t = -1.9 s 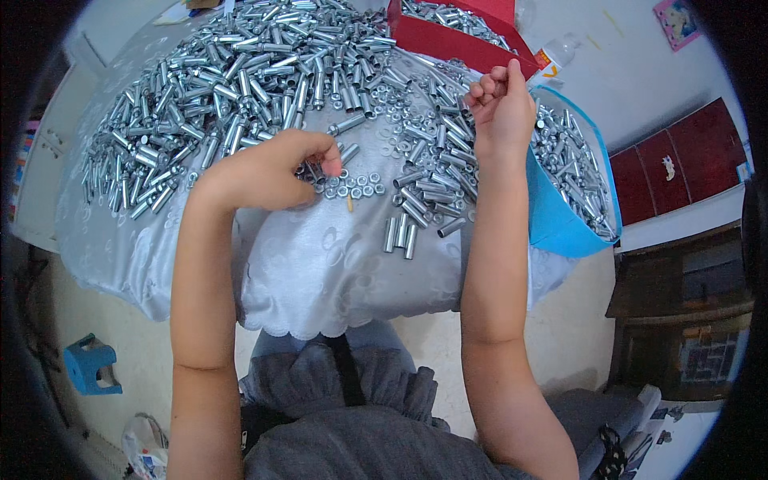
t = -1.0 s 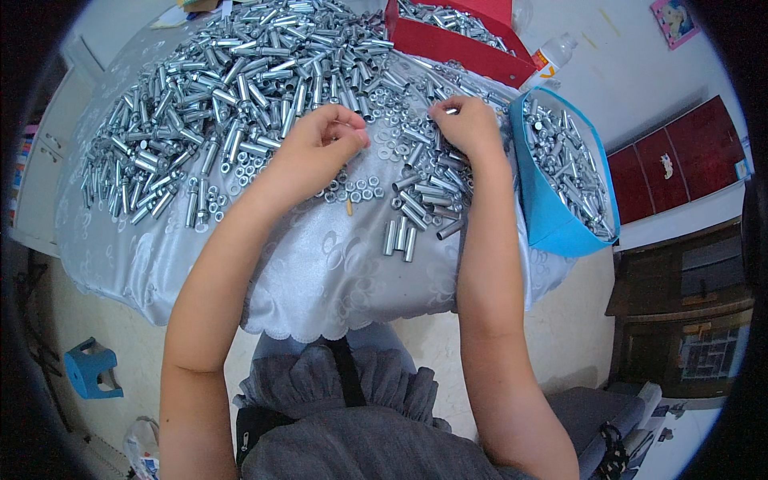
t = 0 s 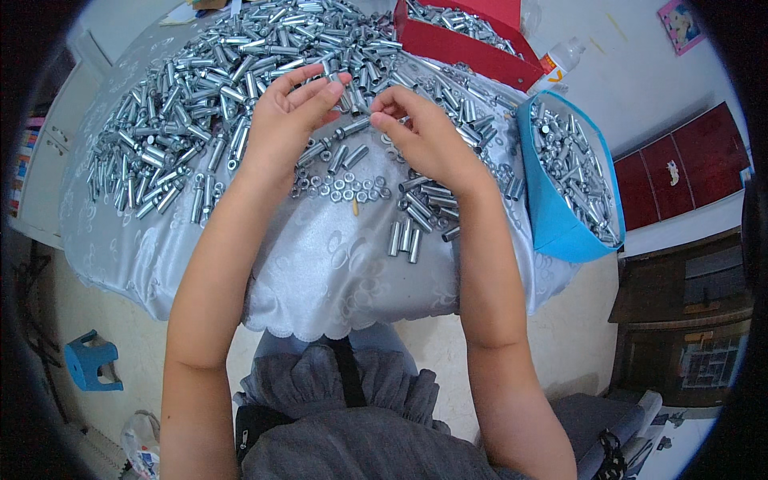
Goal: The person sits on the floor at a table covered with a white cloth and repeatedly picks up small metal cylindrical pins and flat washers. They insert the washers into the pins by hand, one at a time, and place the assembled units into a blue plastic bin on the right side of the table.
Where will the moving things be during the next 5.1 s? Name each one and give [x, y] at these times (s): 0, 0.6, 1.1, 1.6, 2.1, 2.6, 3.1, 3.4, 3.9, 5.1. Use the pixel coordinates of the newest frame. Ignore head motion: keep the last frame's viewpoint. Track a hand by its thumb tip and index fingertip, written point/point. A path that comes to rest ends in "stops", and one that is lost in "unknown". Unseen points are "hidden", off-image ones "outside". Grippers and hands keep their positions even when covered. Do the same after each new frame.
metal sleeve tube: [336, 84] [349, 98] [355, 113] [360, 107] [348, 83] [345, 87] [361, 106] [360, 104] stops
threaded metal bolt: [376, 113] [356, 111] [367, 108] [379, 105] [369, 81] [363, 86] [375, 106] [375, 104] hidden [377, 99]
left hand: [339, 86]/[325, 72] [347, 92]/[332, 71] [375, 123]/[370, 105] [366, 116]/[360, 107] [333, 73]/[330, 113] [334, 73]/[322, 114] [346, 87]/[334, 121] [347, 87]/[329, 121] [343, 80]/[325, 115] [349, 87]/[328, 117]
right hand: [377, 119]/[376, 113] [359, 121]/[356, 113] [374, 93]/[362, 92] [382, 87]/[366, 96] [398, 101]/[399, 100] [394, 138]/[397, 131] [385, 103]/[387, 103] [387, 103]/[384, 106] [376, 100]/[377, 94] [386, 154]/[394, 144]

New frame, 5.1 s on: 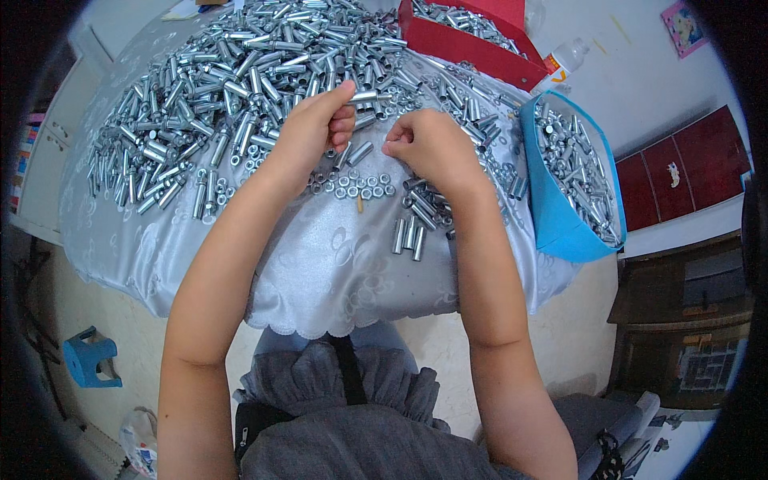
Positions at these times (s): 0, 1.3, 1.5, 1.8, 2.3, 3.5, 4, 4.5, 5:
right hand: [390, 151]/[398, 141] [386, 95]/[386, 96] [378, 98]/[380, 96] [405, 144]/[418, 135] [409, 156]/[416, 148] [401, 104]/[404, 86] [396, 113]/[401, 94] [388, 111]/[397, 91] [387, 123]/[396, 101]

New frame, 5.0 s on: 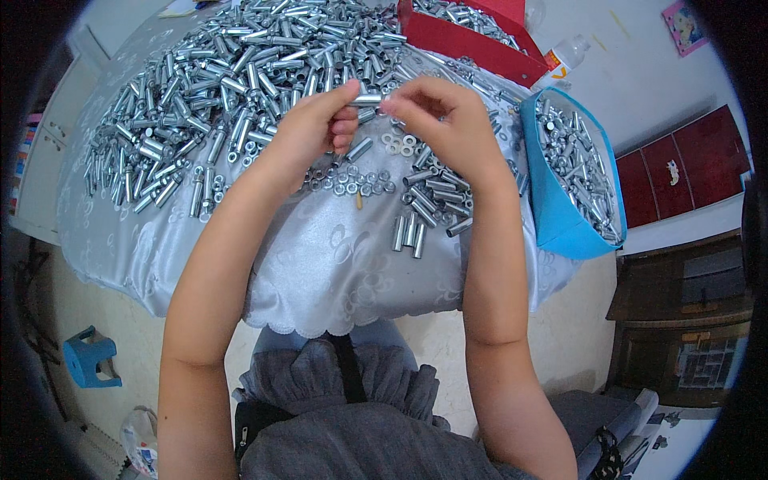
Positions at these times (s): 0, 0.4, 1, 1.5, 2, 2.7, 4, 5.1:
metal sleeve tube: [368, 100] [373, 101] [373, 94] [368, 97] [366, 156] hidden hidden hidden
metal sleeve tube: [359, 149] [359, 149] [359, 149] [359, 149] hidden hidden hidden [361, 102]
left hand: [358, 79]/[342, 115] [359, 80]/[340, 116] [362, 77]/[342, 117] [375, 102]/[355, 105] [393, 155]/[357, 173] [362, 131]/[352, 113] [365, 134]/[355, 122] [351, 92]/[353, 92]
right hand: [387, 118]/[396, 96] [386, 118]/[397, 97] [383, 96]/[396, 96] [393, 74]/[410, 114] [430, 62]/[424, 84] [469, 59]/[462, 75] [470, 111]/[475, 105] [390, 86]/[390, 89]

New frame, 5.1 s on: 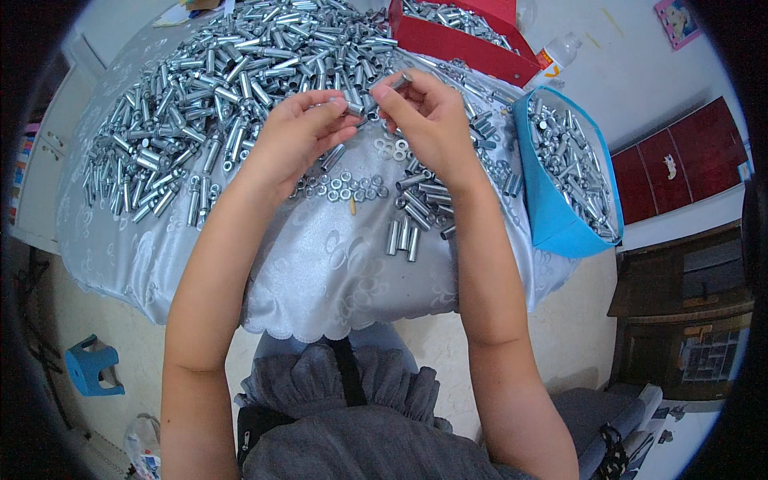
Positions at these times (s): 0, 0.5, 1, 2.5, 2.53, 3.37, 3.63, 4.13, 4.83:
metal sleeve tube: [352, 108] [352, 100] [353, 91] [346, 107] [346, 107] [356, 97] [361, 101] [346, 110] [340, 113]
metal sleeve tube: [395, 84] [378, 97] hidden [379, 152] stops
threaded metal bolt: hidden hidden hidden [358, 122] [358, 122] [347, 114] [343, 112] [355, 103] [351, 108]
left hand: [341, 99]/[343, 99] [359, 109]/[355, 105] [356, 104]/[359, 78] [333, 90]/[329, 87] [333, 90]/[330, 87] [333, 90]/[334, 96] [341, 87]/[346, 106] [346, 86]/[356, 111] [345, 98]/[345, 117]
right hand: [379, 92]/[379, 95] [388, 83]/[372, 89] [392, 105]/[385, 99] [368, 132]/[372, 127] [368, 131]/[373, 127] [378, 103]/[385, 96] [380, 94]/[381, 91] [402, 123]/[405, 115] [374, 122]/[375, 115]

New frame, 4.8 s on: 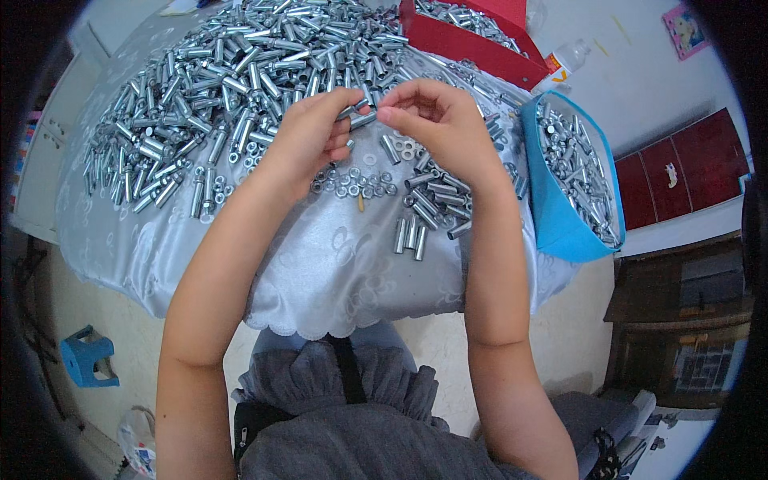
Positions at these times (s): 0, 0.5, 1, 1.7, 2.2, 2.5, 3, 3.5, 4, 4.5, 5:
threaded metal bolt: [365, 103] hidden hidden hidden [364, 106] [363, 104] hidden hidden hidden [379, 114] [376, 118]
left hand: [359, 93]/[358, 112] [362, 98]/[365, 116] [359, 93]/[350, 114] [358, 91]/[366, 112] [358, 96]/[363, 118] [357, 94]/[352, 115] [343, 83]/[352, 106] [358, 89]/[360, 113] [353, 87]/[359, 109] [355, 89]/[356, 111] [359, 93]/[362, 116]
right hand: [387, 119]/[388, 112] [378, 113]/[377, 102] [372, 112]/[374, 101] [400, 127]/[405, 122] [381, 103]/[375, 89] [375, 114]/[370, 95] [375, 112]/[377, 97] [376, 123]/[376, 100] [383, 118]/[384, 101] [378, 127]/[380, 109] [370, 131]/[380, 116]

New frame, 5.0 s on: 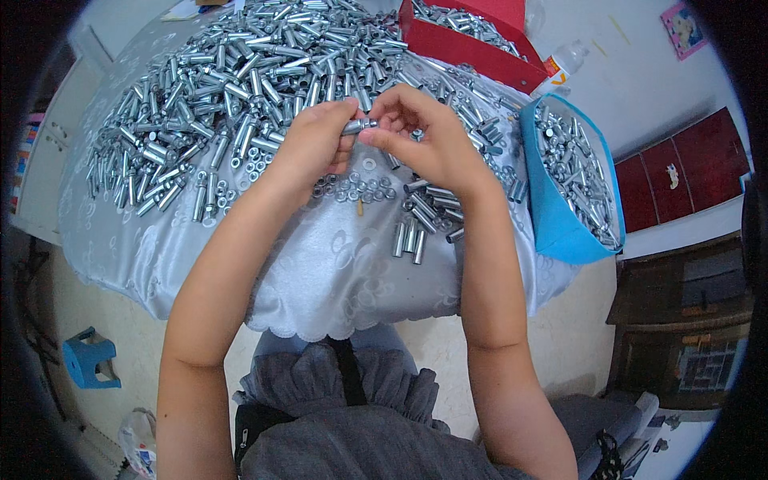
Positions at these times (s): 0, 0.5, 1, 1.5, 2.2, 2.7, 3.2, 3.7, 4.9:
metal sleeve tube: [352, 126] [355, 118] [383, 141] [293, 67] hidden hidden hidden hidden hidden
metal sleeve tube: [341, 157] [341, 157] [341, 157] [341, 157] [350, 157] [348, 144] [346, 139] [345, 88] [357, 117]
left hand: [355, 99]/[359, 121] [348, 85]/[354, 101] [401, 166]/[394, 154] [315, 67]/[295, 61] [354, 160]/[356, 130] [359, 145]/[358, 115] [361, 142]/[361, 115] [336, 85]/[335, 78] [373, 124]/[373, 109]
right hand: [366, 136]/[376, 121] [365, 115]/[372, 143] [450, 64]/[435, 90] [460, 62]/[448, 87] [502, 72]/[493, 79] [490, 96]/[496, 97] [463, 127]/[476, 129] [420, 118]/[427, 116] [388, 85]/[362, 108]

